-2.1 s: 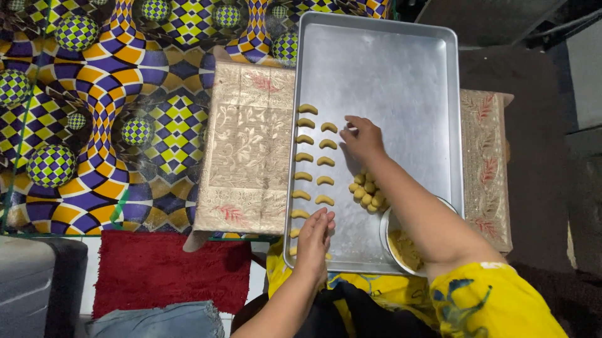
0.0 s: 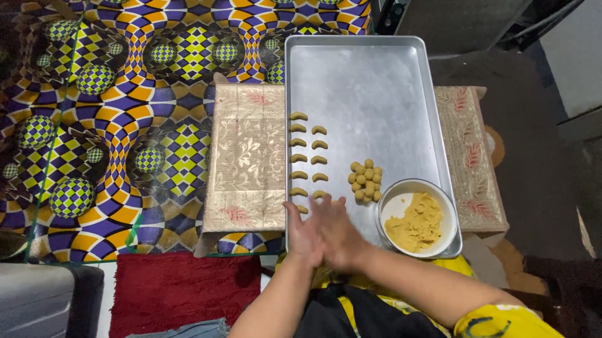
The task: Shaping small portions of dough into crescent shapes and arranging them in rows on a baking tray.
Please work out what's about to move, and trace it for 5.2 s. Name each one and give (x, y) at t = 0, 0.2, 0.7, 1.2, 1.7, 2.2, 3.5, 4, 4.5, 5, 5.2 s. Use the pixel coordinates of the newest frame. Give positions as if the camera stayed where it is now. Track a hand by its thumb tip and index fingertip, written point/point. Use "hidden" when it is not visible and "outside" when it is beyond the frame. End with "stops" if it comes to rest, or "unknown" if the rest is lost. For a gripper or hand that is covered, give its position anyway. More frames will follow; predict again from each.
left hand: (285, 203)/(334, 197) (297, 205)/(349, 202) (292, 206)/(344, 202) (302, 206)/(345, 199) (307, 197)/(349, 194) (298, 206)/(343, 200) (295, 205)/(342, 197) (300, 206)/(349, 201) (299, 208)/(352, 205) (300, 202)/(346, 198) (289, 199)/(337, 191)
right hand: (313, 253)/(308, 205) (320, 243)/(317, 188) (313, 268)/(315, 211) (323, 229)/(331, 184) (312, 255)/(322, 199) (318, 261)/(321, 211) (316, 260)/(320, 214) (325, 236)/(335, 198) (330, 227)/(335, 187) (317, 236)/(318, 195) (318, 243)/(317, 202)

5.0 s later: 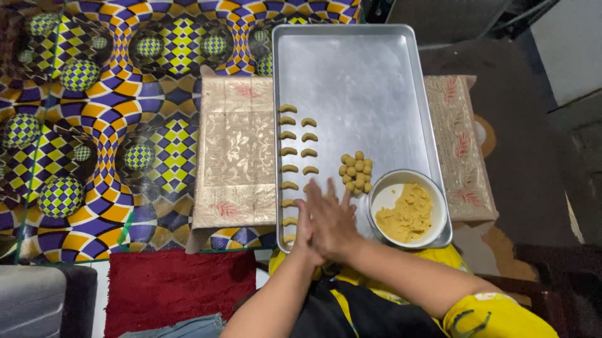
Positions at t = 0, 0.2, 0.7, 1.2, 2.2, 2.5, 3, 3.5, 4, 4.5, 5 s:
left hand: (290, 193)/(337, 189) (279, 190)/(327, 181) (280, 195)/(338, 190) (293, 196)/(348, 196) (277, 190)/(318, 178) (285, 189)/(335, 187) (275, 192)/(327, 191) (282, 189)/(330, 197) (286, 199)/(320, 178) (280, 199)/(323, 182) (284, 202)/(319, 185)
right hand: (308, 227)/(308, 186) (309, 234)/(307, 192) (316, 216)/(323, 175) (313, 215)/(316, 174) (306, 248)/(306, 200) (296, 238)/(293, 195) (319, 203)/(312, 164) (316, 218)/(319, 173) (309, 239)/(310, 188) (308, 250)/(308, 195) (315, 205)/(327, 162)

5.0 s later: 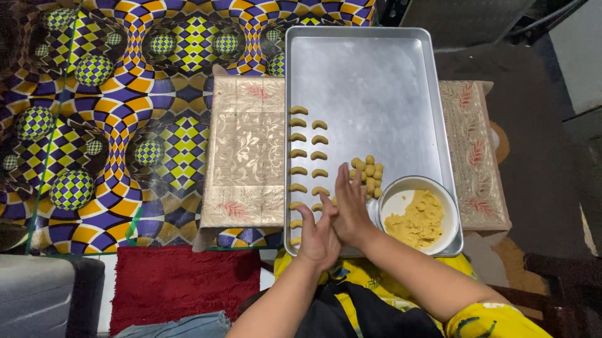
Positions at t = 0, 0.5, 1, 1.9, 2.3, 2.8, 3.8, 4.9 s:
small yellow dough piece: hidden (329, 229) (324, 219) (335, 218) (333, 197) (329, 120) (319, 109) (318, 114)
small yellow dough piece: (334, 200) (334, 200) (334, 200) (334, 200) (334, 200) (334, 200) (334, 200) (325, 227)
left hand: (293, 207)/(328, 191) (293, 205)/(334, 192) (281, 202)/(326, 192) (321, 194)/(324, 192) (309, 193)/(316, 192) (311, 195)/(316, 193) (309, 197)/(319, 194) (308, 197)/(339, 200)
right hand: (324, 211)/(338, 168) (320, 225)/(330, 181) (331, 225)/(333, 193) (331, 223)/(328, 213) (334, 198)/(332, 189) (328, 122)/(328, 119) (321, 112)/(323, 103) (313, 236)/(317, 218)

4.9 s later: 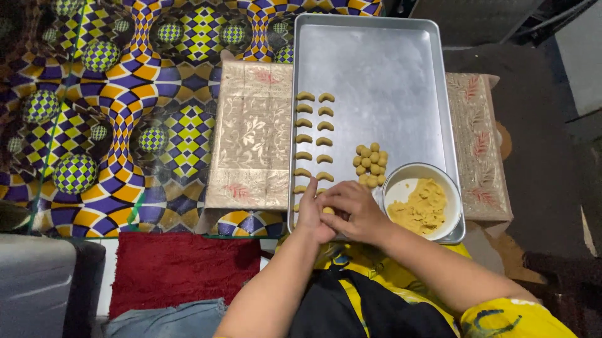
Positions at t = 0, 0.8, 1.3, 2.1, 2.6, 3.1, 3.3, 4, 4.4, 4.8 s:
left hand: (312, 181)/(342, 186) (291, 174)/(343, 168) (345, 192)/(343, 179) (286, 181)/(335, 174) (292, 181)/(344, 171) (304, 178)/(361, 182) (290, 180)/(337, 175) (298, 186)/(338, 175) (292, 183)/(338, 172) (292, 185)/(335, 174)
right hand: (317, 216)/(321, 199) (320, 219)/(332, 157) (308, 242)/(319, 181) (308, 252)/(317, 191) (312, 214)/(337, 165) (314, 216)/(333, 165) (314, 231)/(328, 176) (306, 258)/(317, 189) (313, 247)/(319, 189) (307, 255)/(315, 192)

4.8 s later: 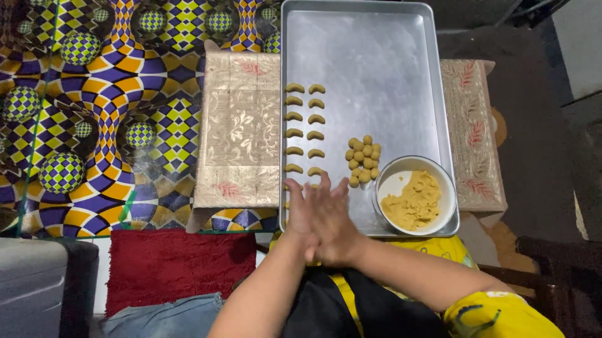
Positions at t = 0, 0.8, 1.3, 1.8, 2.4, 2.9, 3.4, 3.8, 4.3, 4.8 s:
left hand: (284, 182)/(330, 170) (283, 180)/(333, 170) (279, 173)/(335, 163) (290, 180)/(347, 175) (288, 176)/(340, 172) (281, 175)/(333, 165) (287, 177)/(340, 170) (285, 178)/(335, 167) (296, 176)/(338, 168) (294, 167)/(334, 160)
right hand: (302, 255)/(309, 190) (305, 248)/(310, 186) (316, 228)/(324, 178) (315, 207)/(336, 157) (303, 253)/(311, 185) (311, 247)/(316, 183) (318, 213)/(332, 161) (317, 211)/(336, 158) (309, 210)/(328, 158) (302, 227)/(308, 176)

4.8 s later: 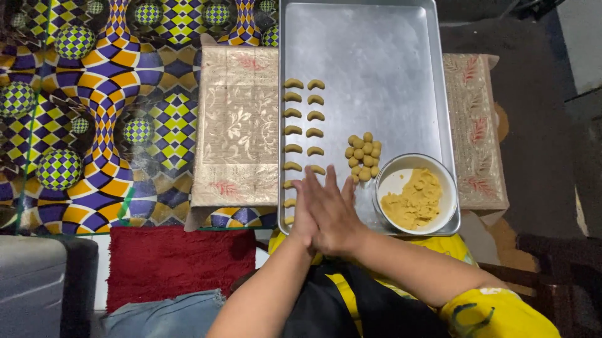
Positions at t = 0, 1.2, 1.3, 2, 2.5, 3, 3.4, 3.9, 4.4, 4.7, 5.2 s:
left hand: (292, 169)/(334, 160) (290, 178)/(340, 170) (284, 183)/(328, 167) (299, 211)/(326, 169) (288, 185)/(331, 164) (285, 181)/(339, 167) (283, 187)/(323, 174) (330, 182)/(327, 165) (286, 164)/(276, 161) (286, 163)/(279, 161) (287, 163)/(282, 159)
right hand: (301, 228)/(306, 177) (312, 229)/(318, 177) (310, 260)/(310, 191) (324, 202)/(342, 153) (314, 231)/(327, 173) (337, 208)/(342, 152) (329, 217)/(330, 198) (337, 208)/(334, 200) (337, 221)/(339, 215) (336, 224)/(338, 216) (338, 219)/(338, 211)

